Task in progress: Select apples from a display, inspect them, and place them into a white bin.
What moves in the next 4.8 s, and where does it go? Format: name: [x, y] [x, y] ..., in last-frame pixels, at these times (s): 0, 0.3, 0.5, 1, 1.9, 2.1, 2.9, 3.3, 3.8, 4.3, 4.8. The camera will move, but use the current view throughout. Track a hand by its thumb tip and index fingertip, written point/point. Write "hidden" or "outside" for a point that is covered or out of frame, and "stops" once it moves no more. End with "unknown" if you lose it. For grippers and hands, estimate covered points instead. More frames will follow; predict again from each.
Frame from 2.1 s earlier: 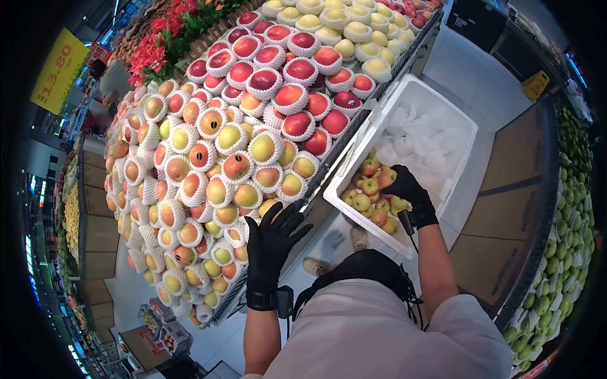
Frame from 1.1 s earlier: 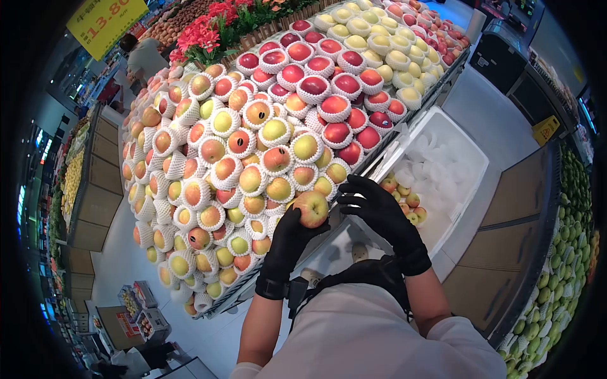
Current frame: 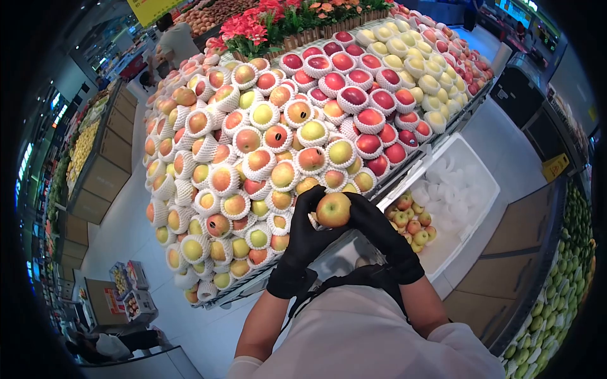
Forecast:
yellow-red apple: [333, 209] [334, 213] [333, 215] [328, 215] [337, 210] [341, 209] [319, 202] [328, 201] [328, 203] [328, 203] [338, 208]
left hand: [349, 229]/[320, 190] [348, 232]/[323, 198] [348, 235]/[323, 198] [344, 236]/[317, 198] [345, 233]/[319, 194] [340, 224]/[325, 197] [334, 219]/[314, 199] [314, 205]/[318, 197] [334, 231]/[312, 185] [337, 225]/[326, 199] [366, 227]/[346, 203]
right hand: [350, 209]/[341, 197] [351, 212]/[343, 195] [351, 215]/[343, 198] [349, 213]/[340, 204] [355, 216]/[355, 198] [359, 213]/[357, 195] [353, 208]/[352, 194] [343, 207]/[347, 192] [341, 223]/[344, 191] [353, 206]/[348, 188] [362, 212]/[357, 201]

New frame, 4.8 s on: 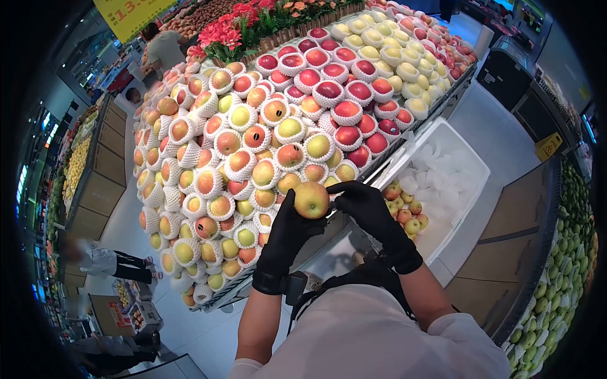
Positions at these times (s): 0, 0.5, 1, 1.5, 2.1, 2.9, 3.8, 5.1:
yellow-red apple: [311, 200] [327, 211] [329, 223] [324, 226] [314, 222] [286, 216] [285, 195] [301, 188]
white foam net sleeve: hidden hidden hidden hidden [431, 175] [345, 178] [280, 180] [293, 184]
left hand: [338, 216]/[318, 194] [322, 215]/[327, 204] [326, 225]/[325, 219] [321, 227]/[321, 224] [313, 227]/[310, 216] [302, 232]/[279, 203] [292, 205]/[286, 187] [284, 204]/[269, 183]
right hand: [336, 202]/[330, 192] [396, 201]/[395, 203] [408, 201]/[407, 195] [410, 196]/[410, 187] [426, 184]/[426, 183] [356, 176]/[350, 172] [291, 208]/[292, 187] [294, 202]/[306, 174]

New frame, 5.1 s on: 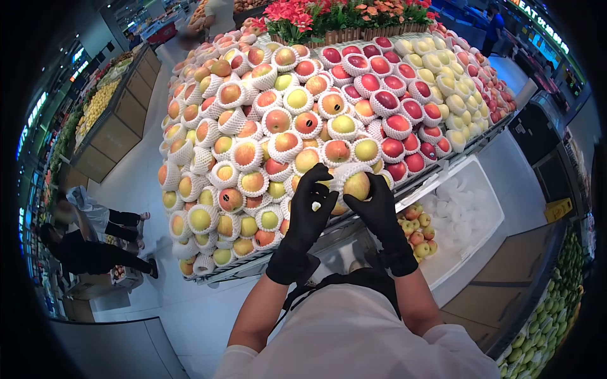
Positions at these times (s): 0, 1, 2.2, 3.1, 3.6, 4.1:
yellow-red apple: [356, 186] [332, 198] [310, 178] [329, 183] [332, 184] [315, 191]
white foam net sleeve: [349, 180] [331, 194] [313, 184] [330, 185] [332, 185] [317, 192]
left hand: [336, 197]/[328, 173] [337, 205]/[328, 178] [313, 203]/[300, 169] [339, 212]/[310, 162] [337, 209]/[312, 161] [326, 216]/[297, 169]
right hand: [344, 198]/[361, 174] [348, 190]/[346, 177] [323, 196]/[331, 163] [329, 199]/[332, 170] [330, 200]/[337, 168] [327, 193]/[324, 176]

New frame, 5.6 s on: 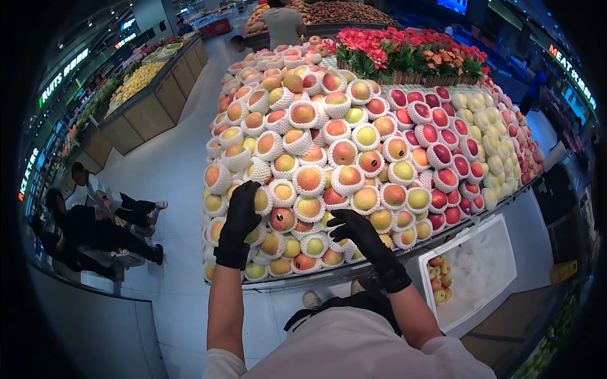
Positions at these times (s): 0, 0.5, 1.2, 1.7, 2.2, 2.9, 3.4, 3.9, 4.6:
yellow-red apple: [257, 199] [310, 178] stops
white foam net sleeve: [259, 200] [310, 179] stops
left hand: [258, 213]/[256, 184] [267, 216]/[256, 179] [292, 239]/[285, 216] [316, 254]/[315, 236] [364, 262]/[363, 246] [386, 263]/[385, 249] [383, 268]/[382, 254] [384, 271]/[382, 256] [383, 263]/[383, 247]
right hand: [346, 216]/[333, 214] [357, 217]/[346, 213] [358, 244]/[363, 246] [388, 267]/[384, 263] [429, 287]/[429, 289] [450, 278]/[451, 274] [431, 261]/[441, 258] [432, 259]/[441, 259] [454, 259]/[462, 259]

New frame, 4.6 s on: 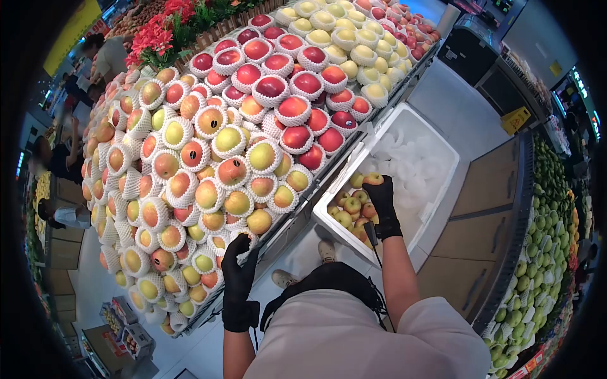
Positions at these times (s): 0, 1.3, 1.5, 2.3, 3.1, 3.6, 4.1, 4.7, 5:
red-streaked yellow apple: [374, 180] [213, 219] [209, 217] [213, 221] [213, 223] [216, 224] [215, 226] [216, 228] [220, 232]
left hand: [256, 252]/[245, 237] [221, 240]/[195, 214] [218, 239]/[190, 214] [221, 244]/[190, 225] [206, 240]/[203, 223] [228, 245]/[217, 227] [233, 246]/[217, 226] [223, 242]/[214, 217] [230, 254]/[207, 215]
right hand: [364, 184]/[375, 178] [218, 240]/[209, 196] [216, 241]/[206, 193] [226, 235]/[213, 200] [233, 229]/[230, 202] [224, 233]/[224, 205] [229, 224]/[227, 208] [230, 242]/[226, 209] [237, 245]/[230, 210]

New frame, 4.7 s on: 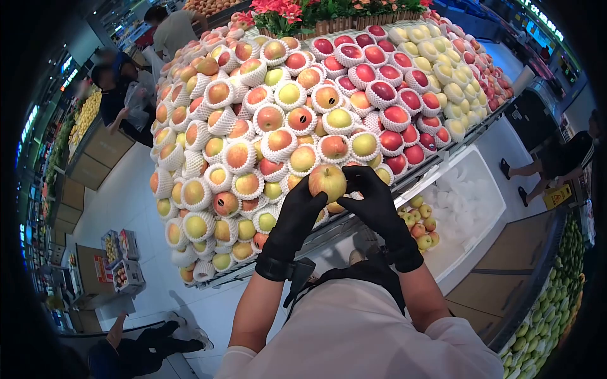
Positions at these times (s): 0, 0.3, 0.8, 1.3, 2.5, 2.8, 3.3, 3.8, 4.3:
red-streaked yellow apple: [327, 183] [333, 187] [336, 183] [344, 192] [344, 205] [347, 207] [343, 208] [331, 210] [335, 209]
white foam net sleeve: hidden hidden hidden hidden hidden hidden [483, 183] [473, 173] [427, 166]
left hand: [331, 198]/[325, 174] [337, 209]/[324, 169] [351, 200]/[342, 187] [342, 197]/[343, 181] [345, 213]/[340, 196] [347, 213]/[340, 197] [344, 214]/[339, 197] [335, 219]/[327, 195] [338, 225]/[334, 199]
right hand: [338, 199]/[345, 170] [345, 203]/[349, 172] [369, 192]/[369, 171] [400, 195]/[396, 189] [464, 200]/[470, 196] [465, 195]/[470, 196] [481, 187]/[486, 188] [476, 180]/[478, 172] [432, 173]/[433, 162]

